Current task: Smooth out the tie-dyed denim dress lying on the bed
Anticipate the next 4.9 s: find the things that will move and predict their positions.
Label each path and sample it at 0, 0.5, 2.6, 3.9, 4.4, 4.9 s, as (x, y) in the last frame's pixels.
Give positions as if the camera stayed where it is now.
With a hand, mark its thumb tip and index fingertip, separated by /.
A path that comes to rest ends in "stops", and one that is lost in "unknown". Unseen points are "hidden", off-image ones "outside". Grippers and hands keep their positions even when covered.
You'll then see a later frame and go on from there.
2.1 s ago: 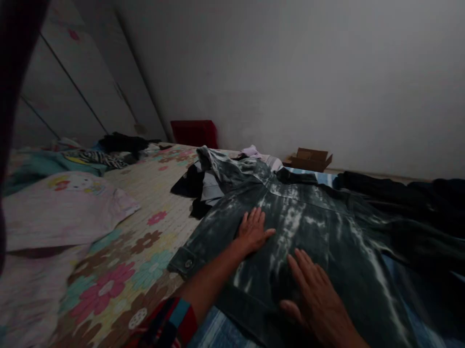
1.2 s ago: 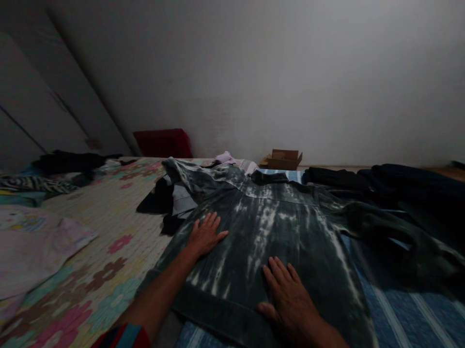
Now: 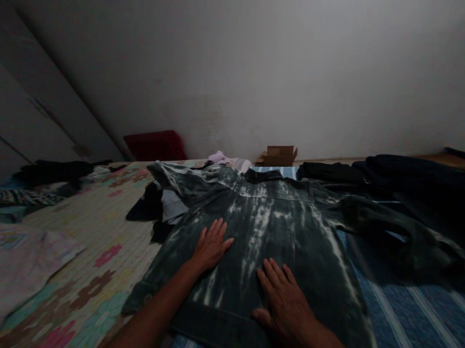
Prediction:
left hand: (230, 240)/(224, 225) (229, 233)/(221, 220) (265, 213)/(256, 203) (259, 205)/(253, 197) (257, 201)/(246, 196) (265, 194)/(257, 189)
right hand: (251, 313)/(257, 273) (250, 313)/(256, 272) (256, 282)/(253, 266) unknown

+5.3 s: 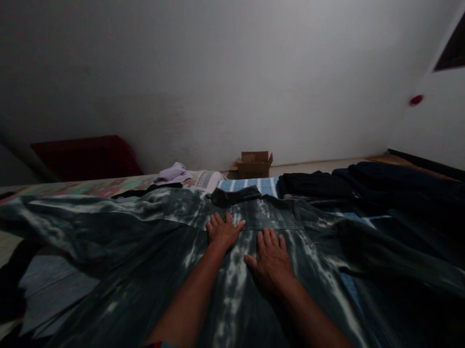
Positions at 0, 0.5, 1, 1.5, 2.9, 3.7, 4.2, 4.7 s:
left hand: (243, 220)/(227, 214) (246, 220)/(235, 211) (248, 219)/(239, 209) stops

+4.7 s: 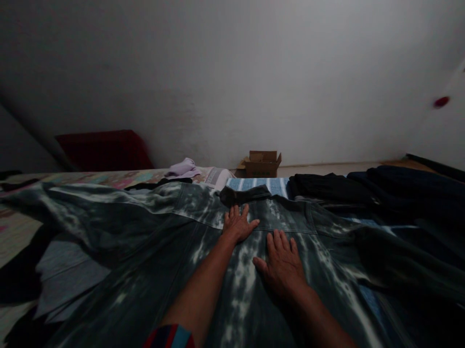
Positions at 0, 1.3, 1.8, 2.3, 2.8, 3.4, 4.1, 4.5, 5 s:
left hand: (258, 219)/(246, 205) (249, 217)/(246, 208) (249, 219)/(241, 209) (244, 222)/(229, 211) unknown
right hand: (255, 257)/(268, 235) (245, 228)/(253, 214) (252, 225)/(262, 211) (262, 224)/(272, 210) (268, 223)/(277, 210) (236, 231)/(241, 217) (264, 231)/(273, 215) (281, 233)/(287, 218) (271, 240)/(278, 223)

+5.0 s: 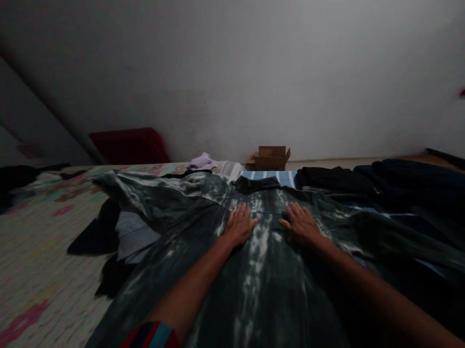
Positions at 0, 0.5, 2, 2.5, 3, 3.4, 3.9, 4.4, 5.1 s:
left hand: (255, 220)/(248, 209) (257, 225)/(250, 212) (243, 239)/(232, 226) (247, 252)/(237, 235) (240, 294)/(229, 264) (224, 324)/(215, 284) (220, 344)/(211, 299) outside/(219, 314) outside/(280, 297)
right hand: (279, 219)/(285, 208) (259, 233)/(265, 215) (302, 234)/(311, 220) (299, 263)/(305, 240) (315, 312)/(313, 275) outside/(332, 306) outside/(345, 312) outside/(330, 333) outside/(305, 305)

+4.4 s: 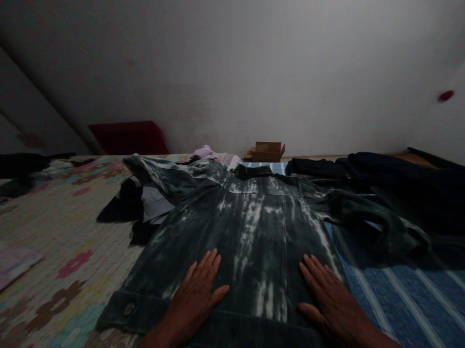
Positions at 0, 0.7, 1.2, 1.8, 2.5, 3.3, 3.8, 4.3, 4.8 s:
left hand: (226, 288)/(221, 259) (273, 278)/(266, 247) (273, 277)/(266, 247) unknown
right hand: (300, 305)/(299, 268) (282, 285)/(283, 252) (298, 274)/(300, 245) (287, 264)/(289, 237) (278, 232)/(284, 216) (283, 235)/(289, 218) (282, 238)/(287, 221) (282, 235)/(288, 218) (282, 233)/(288, 216)

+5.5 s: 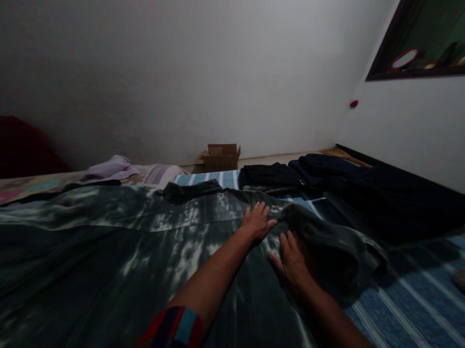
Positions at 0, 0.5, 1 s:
right hand: (270, 255)/(278, 237) (361, 263)/(317, 252) unknown

